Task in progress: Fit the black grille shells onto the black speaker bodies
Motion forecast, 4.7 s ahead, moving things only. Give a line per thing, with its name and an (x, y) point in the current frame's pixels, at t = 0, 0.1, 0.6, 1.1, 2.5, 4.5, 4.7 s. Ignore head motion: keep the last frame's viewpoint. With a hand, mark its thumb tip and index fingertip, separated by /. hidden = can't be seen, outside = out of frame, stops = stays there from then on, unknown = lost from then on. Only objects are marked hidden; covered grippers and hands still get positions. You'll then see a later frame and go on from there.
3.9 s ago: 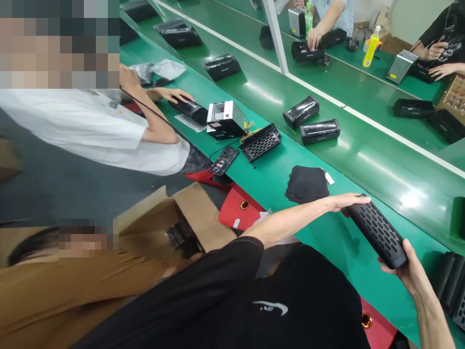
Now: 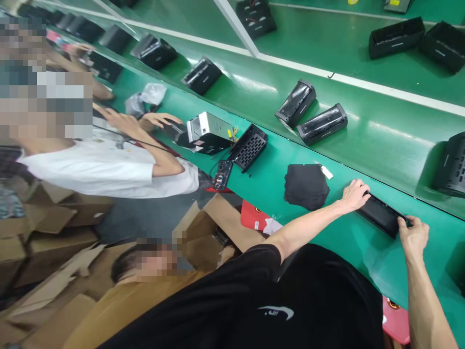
black speaker body: (322, 124) (322, 124) (322, 124) (322, 124) (322, 124) hidden (409, 238)
black grille shell: (381, 214) (380, 214) (382, 235) (378, 244) (378, 237) (359, 215) (371, 226)
black mesh fabric sheet: (379, 217) (378, 217) (380, 235) (377, 244) (377, 237) (359, 214) hidden
left hand: (369, 197)/(370, 194) (369, 198)/(369, 196) (363, 213)/(359, 207) (357, 221)/(355, 213) (349, 226)/(354, 208) (351, 204)/(372, 212) (374, 223)/(390, 214)
right hand: (397, 217)/(406, 219) (398, 218)/(406, 221) (408, 247)/(417, 243) (407, 254)/(416, 251) (410, 245)/(417, 242) unknown

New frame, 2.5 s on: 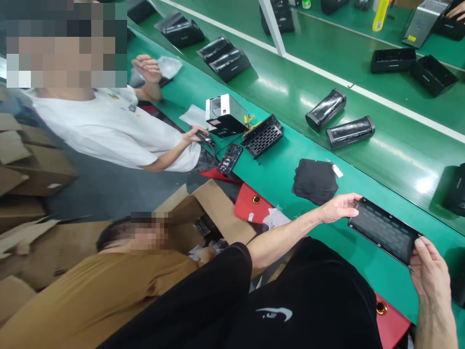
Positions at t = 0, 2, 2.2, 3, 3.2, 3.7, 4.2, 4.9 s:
black speaker body: (350, 132) hidden (420, 226) (388, 205) (400, 204) (419, 245) (420, 226) (418, 238)
black grille shell: (385, 231) (374, 206) (385, 215) (381, 204) (388, 201) hidden hidden hidden
black mesh fabric sheet: (384, 232) (375, 205) hidden hidden hidden hidden hidden hidden
left hand: (362, 216)/(365, 204) (369, 194)/(386, 204) (392, 209)/(405, 205) (388, 194)/(396, 174) (392, 191)/(397, 164) (387, 208)/(415, 158) (371, 192)/(386, 170) (377, 221)/(387, 175)

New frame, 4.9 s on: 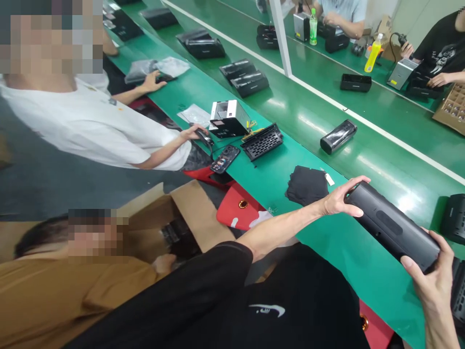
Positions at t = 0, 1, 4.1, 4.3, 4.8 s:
black speaker body: (394, 226) (384, 223) (384, 202) (389, 198) (402, 189)
black grille shell: hidden hidden (388, 200) (393, 197) (406, 188)
left hand: (364, 218)/(372, 182) (363, 211)/(366, 184) (396, 211)/(395, 205) (362, 200)/(364, 195) (309, 181)/(306, 185)
right hand: (399, 254)/(429, 231) (400, 245)/(415, 228) (382, 215)/(401, 201) unknown

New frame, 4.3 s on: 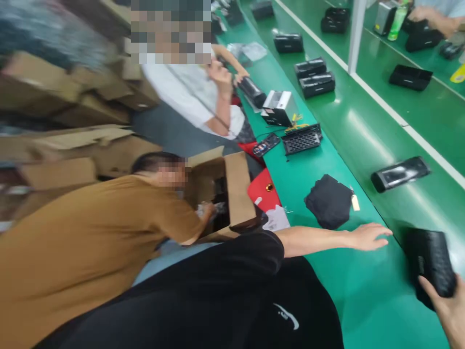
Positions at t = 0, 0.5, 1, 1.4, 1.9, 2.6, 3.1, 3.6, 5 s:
black speaker body: (426, 264) (459, 281) outside stops
black grille shell: (433, 265) outside outside stops
black mesh fabric sheet: hidden (332, 202) (361, 262) (356, 287) (352, 286) (366, 296) (384, 288) (383, 294) (385, 306)
black grille shell: hidden hidden outside outside (408, 298) (392, 290) (390, 287) (388, 293) (387, 306)
left hand: (387, 243)/(392, 237) (333, 194)/(329, 196) (361, 270)/(355, 270) (352, 292)/(347, 285) (347, 270)/(354, 260) (360, 271)/(364, 271) (387, 265)/(395, 254) (382, 269)/(385, 259) (377, 272)/(384, 270)

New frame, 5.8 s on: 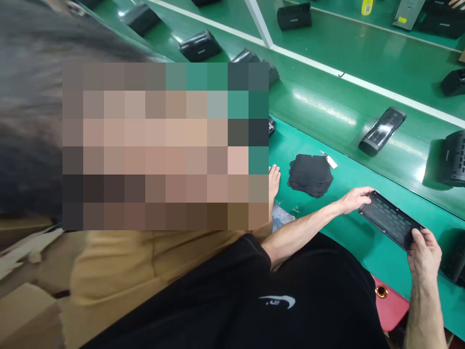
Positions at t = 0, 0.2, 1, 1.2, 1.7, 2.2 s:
black mesh fabric sheet: (390, 221) (389, 221) (385, 218) (386, 219) (381, 220) (372, 212)
black grille shell: (391, 220) (390, 220) (385, 217) (386, 218) (382, 219) (372, 211)
left hand: (369, 204)/(379, 197) (369, 203)/(378, 197) (365, 199)/(374, 196) (365, 199)/(373, 196) (360, 200)/(371, 192) (352, 192)/(358, 187)

